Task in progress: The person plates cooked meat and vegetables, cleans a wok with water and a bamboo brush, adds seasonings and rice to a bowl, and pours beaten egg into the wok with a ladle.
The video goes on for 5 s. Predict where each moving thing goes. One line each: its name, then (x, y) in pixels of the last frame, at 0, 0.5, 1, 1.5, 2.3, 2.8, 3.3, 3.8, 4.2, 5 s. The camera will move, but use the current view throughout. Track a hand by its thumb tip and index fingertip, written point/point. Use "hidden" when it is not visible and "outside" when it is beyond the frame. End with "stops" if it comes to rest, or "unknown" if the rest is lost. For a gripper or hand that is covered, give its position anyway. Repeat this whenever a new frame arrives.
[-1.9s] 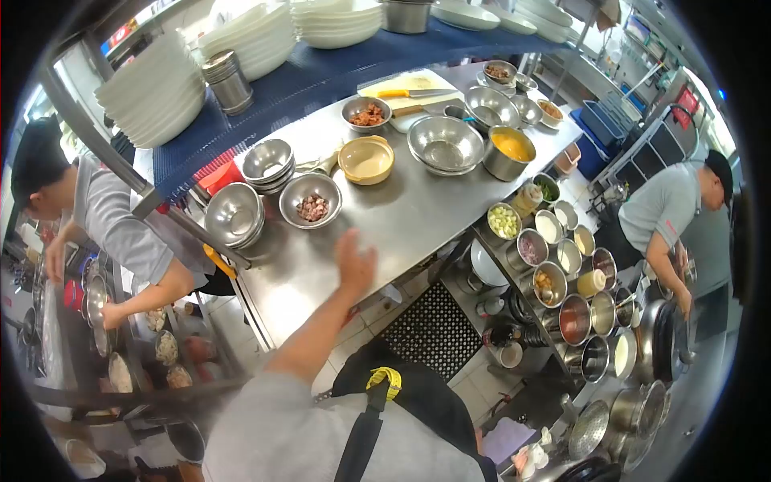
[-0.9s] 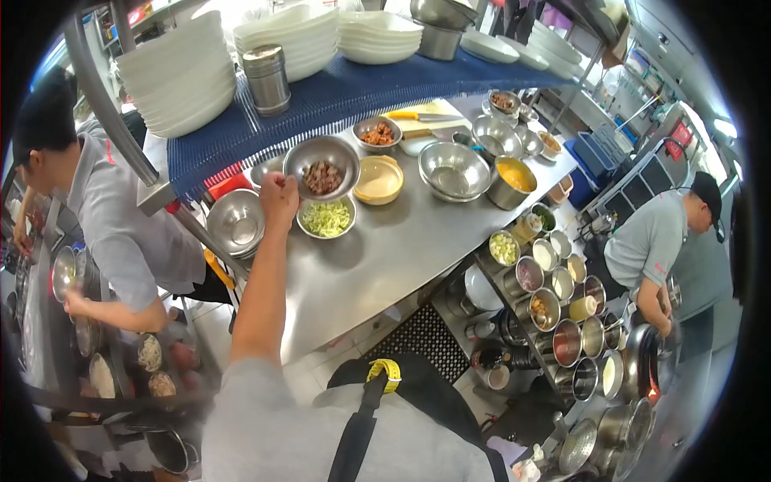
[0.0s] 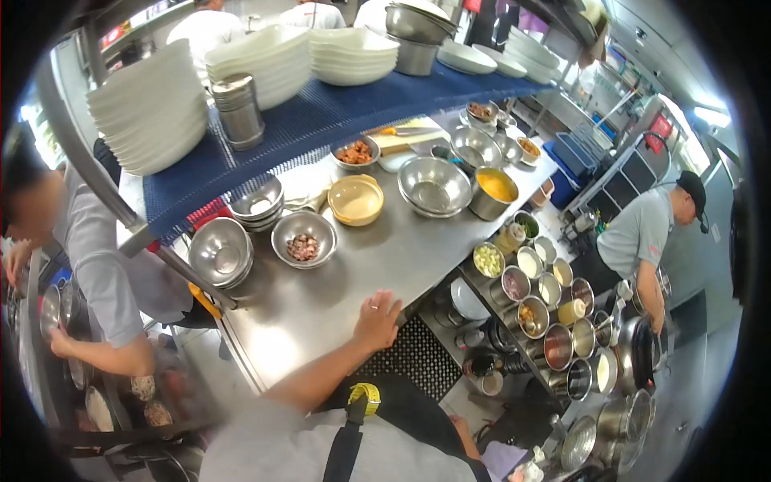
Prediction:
right hand: (449, 420)/(446, 421) (437, 442)/(436, 441) (440, 403)/(441, 403) (422, 378)/(423, 378) (447, 373)/(447, 372) (457, 375)/(457, 375) (462, 381)/(462, 381) (455, 398)/(455, 395) (442, 426)/(441, 423) (429, 432)/(429, 429)

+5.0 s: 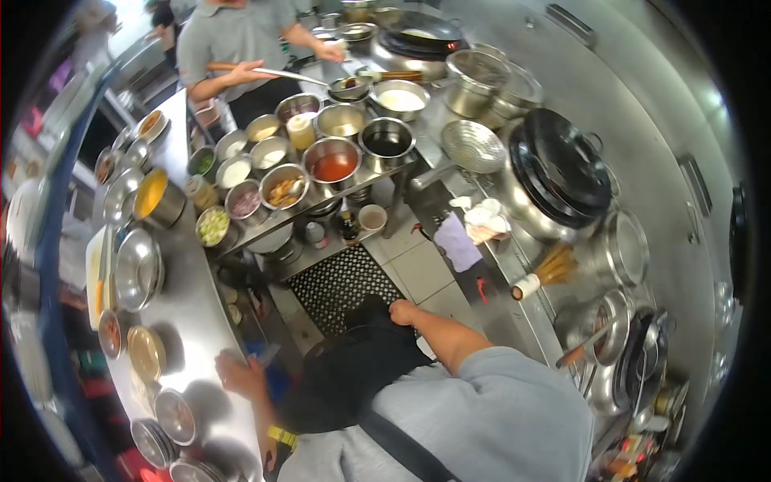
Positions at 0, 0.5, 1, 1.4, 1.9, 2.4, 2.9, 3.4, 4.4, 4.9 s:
cream mug with steel rim: hidden hidden hidden hidden hidden hidden hidden hidden (255, 304) (119, 403)
left hand: (249, 360)/(220, 353) (249, 357)/(219, 351) (245, 361)/(215, 355) (244, 362)/(214, 358) (242, 364)/(212, 360) (242, 357)/(213, 353) (242, 351)/(212, 346) (237, 354)/(208, 350) (240, 360)/(211, 356) (147, 393)/(150, 385)
right hand: (393, 315)/(392, 313) (396, 316)/(398, 316) (388, 309)/(393, 311) (389, 305)/(391, 307) (364, 298)/(362, 299) (346, 292)/(349, 293) (237, 293)/(230, 284) (220, 296)/(219, 291) (270, 320)/(239, 279) (152, 405)/(70, 378)

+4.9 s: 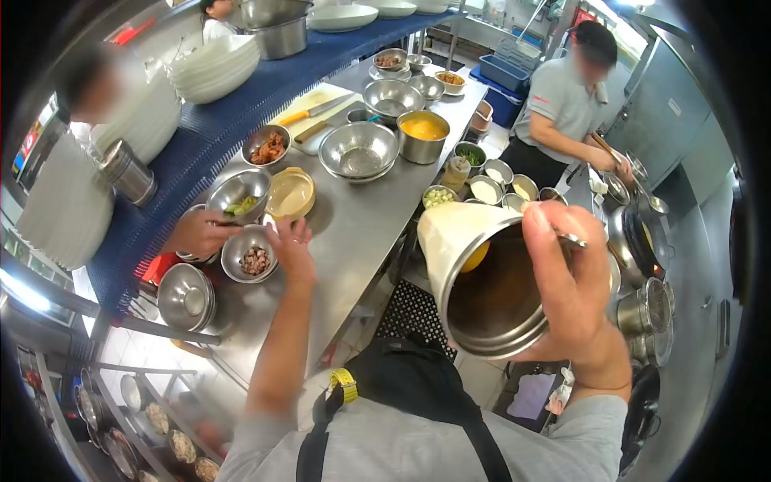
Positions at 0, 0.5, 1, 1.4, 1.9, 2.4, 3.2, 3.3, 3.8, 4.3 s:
cream mug with steel rim: (496, 277) (638, 344) (727, 176) (705, 145) (482, 247) hidden hidden hidden hidden hidden
steel bowl for green vegetables and chili: (239, 196) (280, 174) (295, 186) (303, 197) (305, 234) (328, 302) (354, 298) (353, 289) (426, 294) (669, 428)
steel bowl for fried meat pieces: (266, 146) (266, 146) (266, 146) (266, 146) (266, 146) (266, 146) (266, 146) (266, 146) (302, 222) (373, 229)
left hand: (279, 222)/(278, 219) (282, 201)/(279, 196) (294, 212)/(294, 204) (296, 217)/(299, 209) (292, 257)/(291, 249) (321, 319)/(313, 311) (349, 313)/(343, 307) (346, 305)/(343, 299) (322, 242)/(333, 248) (414, 272)/(415, 271)
right hand: (481, 303)/(524, 215) (597, 450)/(688, 302) unknown

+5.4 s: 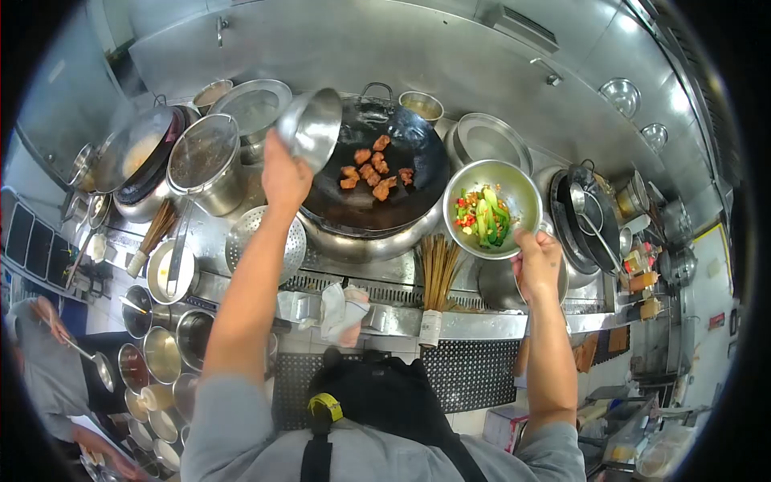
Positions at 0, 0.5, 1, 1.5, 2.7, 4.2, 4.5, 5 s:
steel bowl for green vegetables and chili: (492, 208) (404, 135) (406, 144) (333, 191) hidden hidden hidden hidden
steel bowl for fried meat pieces: (310, 130) (252, 333) (268, 468) outside hidden hidden hidden hidden
black wok: (373, 166) (373, 166) (373, 166) (373, 166) (373, 166) (364, 163) (368, 160) (363, 188)
long steel ladle with wooden handle: hidden hidden hidden hidden (535, 309) (532, 256) (429, 274) (409, 212)
white cloth: (337, 310) (337, 310) (337, 310) (337, 310) (337, 310) (334, 230) (347, 236) (345, 296)
left hand: (293, 158)/(275, 128) (248, 365)/(230, 341) outside/(272, 476) outside (333, 413)/(318, 400) (330, 208)/(343, 223) (347, 226)/(350, 226) (346, 278)/(350, 273)
right hand: (518, 231)/(515, 241) (421, 146)/(424, 147) (426, 155)/(430, 157) (371, 197)/(379, 189) (528, 328)/(541, 306) (515, 368)/(533, 330) (476, 359)/(478, 324) (451, 279)/(448, 242)

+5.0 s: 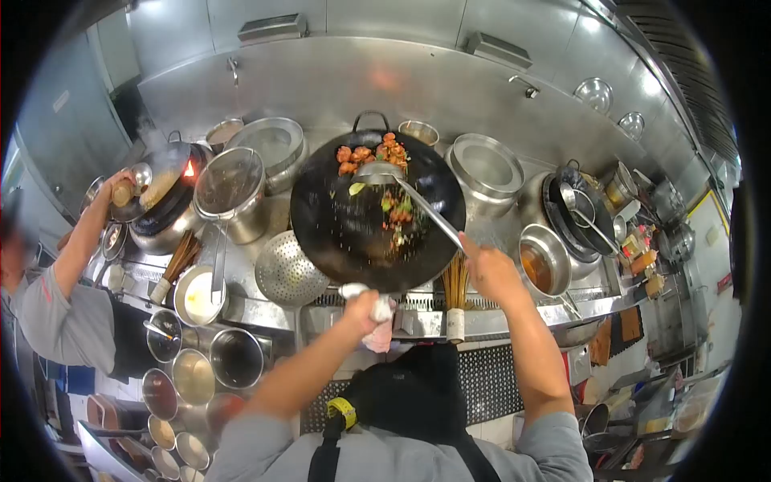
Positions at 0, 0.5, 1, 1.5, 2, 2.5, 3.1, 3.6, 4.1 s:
black wok: (377, 210) (378, 194) (374, 207) (373, 194) (363, 211) (361, 351) (393, 468) (404, 467) (385, 459)
long steel ladle with wooden handle: (431, 213) (442, 222) (464, 243) (441, 218) (468, 225) (484, 327) outside (482, 479) (503, 470)
white cloth: (375, 304) (372, 263) (379, 270) (375, 261) (384, 302) (468, 439) outside outside (490, 476)
left hand: (376, 286)/(379, 281) (372, 252)/(376, 250) (379, 254)/(384, 253) (379, 245)/(383, 244) (392, 289)/(394, 286) (480, 435)/(478, 431) outside outside (489, 481)/(488, 480)
right hand: (472, 263)/(465, 234) (491, 259)/(481, 236) (538, 284)/(526, 259) (467, 295)/(472, 269) (487, 308)/(491, 273) (515, 345)/(499, 324) (506, 467)/(476, 464) (521, 457)/(492, 457) (548, 425)/(529, 440)

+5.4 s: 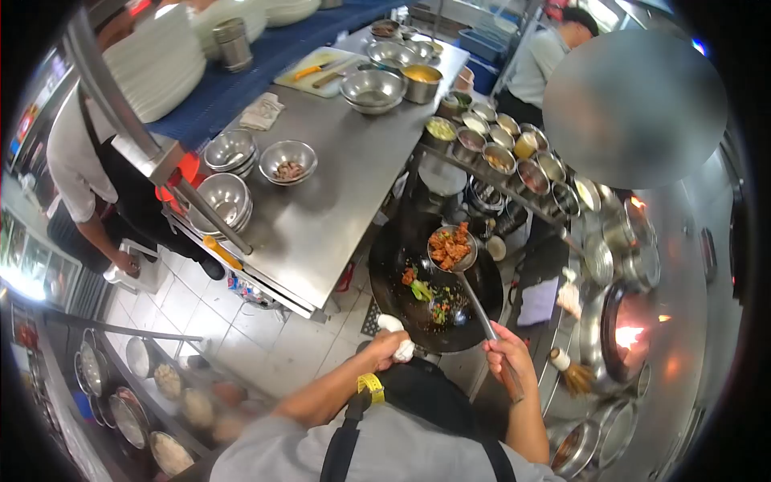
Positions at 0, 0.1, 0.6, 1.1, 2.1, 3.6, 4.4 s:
black wok: (435, 283) (432, 278) (424, 277) (425, 279) (425, 292) (445, 270) (454, 305)
long steel ladle with wooden handle: (475, 304) (473, 288) (404, 203) (389, 178) (375, 174) (493, 325) (474, 321)
white cloth: (400, 345) (399, 340) (392, 330) (390, 333) (401, 341) (426, 315) (416, 360)
left hand: (408, 336)/(409, 339) (406, 335)/(407, 337) (403, 325)/(403, 331) (402, 330)/(403, 336) (408, 333)/(409, 343) (430, 305)/(430, 308) (425, 352)/(428, 352)
right hand: (493, 342)/(490, 324) (496, 329)/(492, 309) (445, 238)/(431, 220) (427, 203)/(416, 189) (374, 205)/(382, 187) (488, 378)/(501, 351) (479, 351)/(482, 332)

